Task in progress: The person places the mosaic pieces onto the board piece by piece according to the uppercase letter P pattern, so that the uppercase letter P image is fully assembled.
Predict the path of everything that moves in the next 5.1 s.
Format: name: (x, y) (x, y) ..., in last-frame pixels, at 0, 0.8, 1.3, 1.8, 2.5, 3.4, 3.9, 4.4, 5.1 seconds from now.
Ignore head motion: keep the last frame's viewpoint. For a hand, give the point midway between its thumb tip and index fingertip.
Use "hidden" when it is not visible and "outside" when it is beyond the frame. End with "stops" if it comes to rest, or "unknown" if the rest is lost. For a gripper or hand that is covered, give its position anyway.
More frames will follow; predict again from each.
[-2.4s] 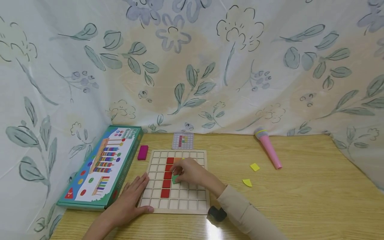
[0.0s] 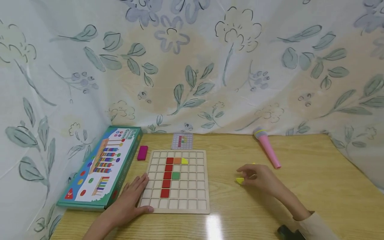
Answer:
yellow quarter-circle tile: (240, 180) (211, 170) (188, 175) (183, 176) stops
yellow square tile: (254, 166) (254, 166) (254, 166) (254, 166) (254, 166) (254, 166) (252, 169) (238, 173) (203, 166)
right hand: (241, 178) (212, 169) (187, 172) (180, 173) (193, 166) (253, 163) (250, 168) (236, 169) (200, 164)

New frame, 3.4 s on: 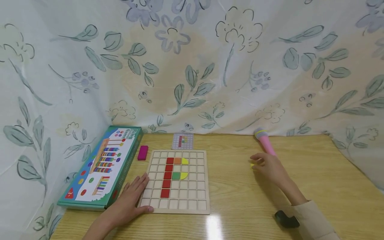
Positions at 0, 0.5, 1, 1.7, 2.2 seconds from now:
yellow square tile: (253, 165) (252, 170) (238, 173) (203, 167) (185, 167)
right hand: (254, 164) (251, 169) (237, 170) (200, 164) (182, 165)

